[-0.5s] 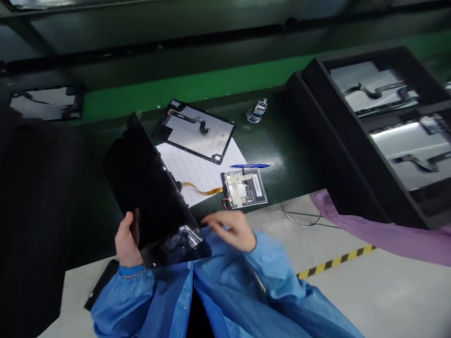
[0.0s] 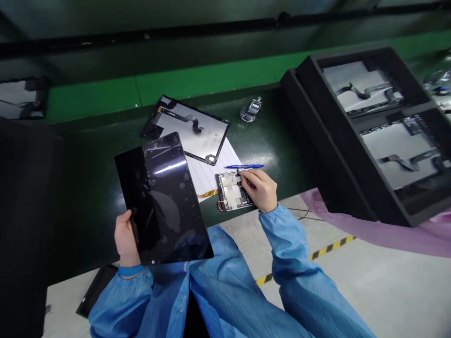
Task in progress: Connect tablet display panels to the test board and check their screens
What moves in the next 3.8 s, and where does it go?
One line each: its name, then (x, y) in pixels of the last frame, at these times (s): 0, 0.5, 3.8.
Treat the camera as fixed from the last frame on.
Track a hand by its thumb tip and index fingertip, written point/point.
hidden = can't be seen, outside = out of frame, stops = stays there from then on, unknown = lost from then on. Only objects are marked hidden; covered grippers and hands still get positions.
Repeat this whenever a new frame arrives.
tablet display panel: (163, 200) (172, 197) (189, 239)
clear protective film: (163, 200) (172, 197) (179, 224)
left hand: (128, 213)/(127, 214) (140, 209)/(145, 208) unknown
right hand: (242, 177)/(237, 174) (233, 187)/(227, 182) (223, 188)/(203, 157)

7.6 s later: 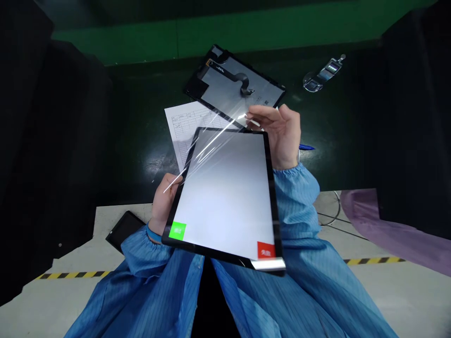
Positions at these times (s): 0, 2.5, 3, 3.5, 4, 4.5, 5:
tablet display panel: hidden (219, 174) (212, 177) (203, 181) (193, 186) (195, 177) (198, 176)
right hand: (285, 99)/(251, 109) (234, 189)/(220, 183) (289, 155)/(282, 153) (276, 161)/(268, 160) (225, 167)/(210, 167) (234, 184)/(221, 186) (225, 178)/(223, 180)

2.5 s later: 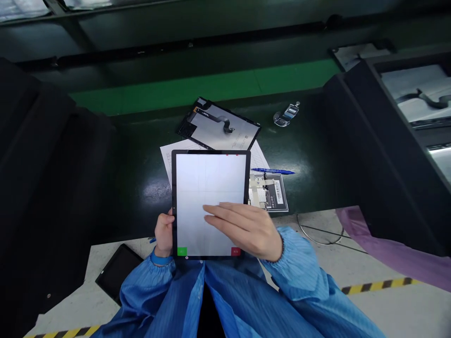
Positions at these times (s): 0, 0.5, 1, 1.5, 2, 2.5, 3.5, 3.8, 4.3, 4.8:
tablet display panel: (211, 204) (204, 208) (196, 214) (186, 220) (188, 210) (191, 208) (177, 218) (84, 170) (91, 63) (100, 84)
tablet display panel: (220, 127) (220, 127) (220, 127) (220, 127) (220, 127) (220, 127) (220, 127) (220, 127) (220, 127) (215, 135)
orange flex cable: hidden (230, 193) (230, 193) (230, 193) (230, 193) (235, 192) (213, 193) stops
right hand: (222, 222)/(210, 217) (272, 182)/(267, 180) (260, 189)/(254, 188) (214, 199)/(202, 198) (224, 214)/(213, 216) (215, 209)/(215, 210) (207, 170)/(209, 170) (195, 122)/(203, 129) (161, 82)/(167, 75) (212, 112)/(211, 106)

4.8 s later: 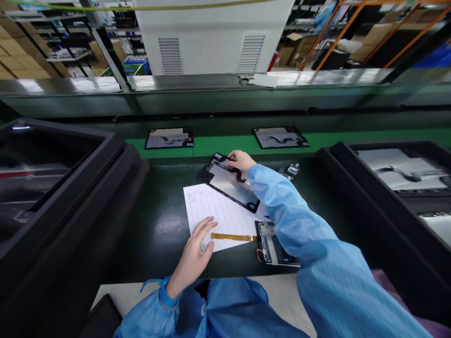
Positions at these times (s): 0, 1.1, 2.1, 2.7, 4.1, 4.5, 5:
tablet display panel: (231, 182) (192, 210) (220, 234) (222, 230) stops
orange flex cable: (233, 238) (233, 238) (263, 240) (253, 235) (252, 230) (247, 234) (243, 239)
left hand: (208, 240)/(217, 224) (176, 244)/(182, 237) (209, 234)/(210, 222) (232, 228)/(235, 245) (237, 237)/(240, 241) (237, 236)/(236, 239) (243, 238)/(238, 244)
right hand: (228, 164)/(227, 159) (217, 190)/(210, 176) (249, 242)/(243, 237) (239, 233)/(241, 239) (243, 232)/(240, 225) (248, 232)/(247, 247) (244, 238)/(250, 255)

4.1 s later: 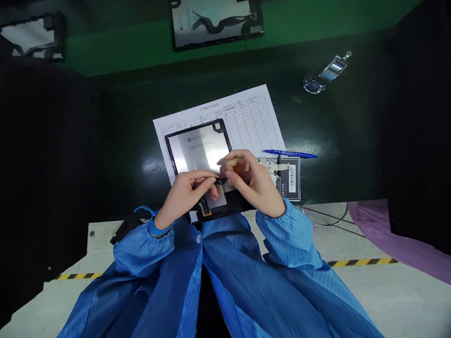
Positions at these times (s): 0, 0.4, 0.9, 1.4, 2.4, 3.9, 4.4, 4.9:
tablet display panel: (204, 169) (205, 169) (204, 169) (204, 168) (203, 170) (224, 139) (185, 164) (187, 166)
orange flex cable: (239, 168) (232, 174) (226, 179) (225, 180) (223, 182) hidden (240, 177) (240, 177)
clear protective film: hidden hidden hidden hidden hidden (224, 139) (185, 164) (187, 166)
left hand: (218, 178)/(223, 181) (218, 177)/(216, 181) (224, 179)/(218, 186) (221, 177)/(216, 184) (222, 182)/(216, 186) (193, 179)/(191, 163) (150, 175)/(153, 174) (150, 179)/(155, 174)
right hand: (226, 172)/(223, 164) (233, 171)/(230, 187) (226, 178)/(233, 195) (224, 180)/(230, 197) (222, 182)/(231, 198) (251, 207)/(238, 191) (289, 164)/(281, 163) (284, 164)/(278, 161)

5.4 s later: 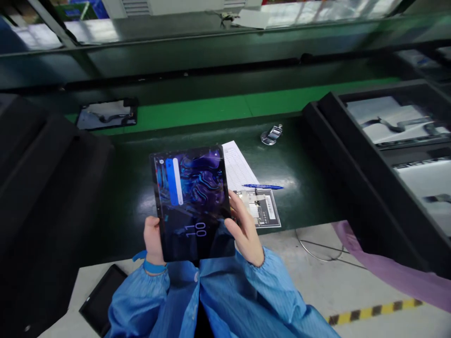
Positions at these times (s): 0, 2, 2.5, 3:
tablet display panel: (194, 203) (215, 231) hidden hidden
clear protective film: (194, 203) (199, 245) (197, 259) (194, 248)
left hand: (161, 217)/(164, 215) (169, 252)/(180, 238) unknown
right hand: (224, 217)/(225, 190) (235, 291)/(246, 303) (245, 290)/(256, 302) (249, 282)/(256, 288)

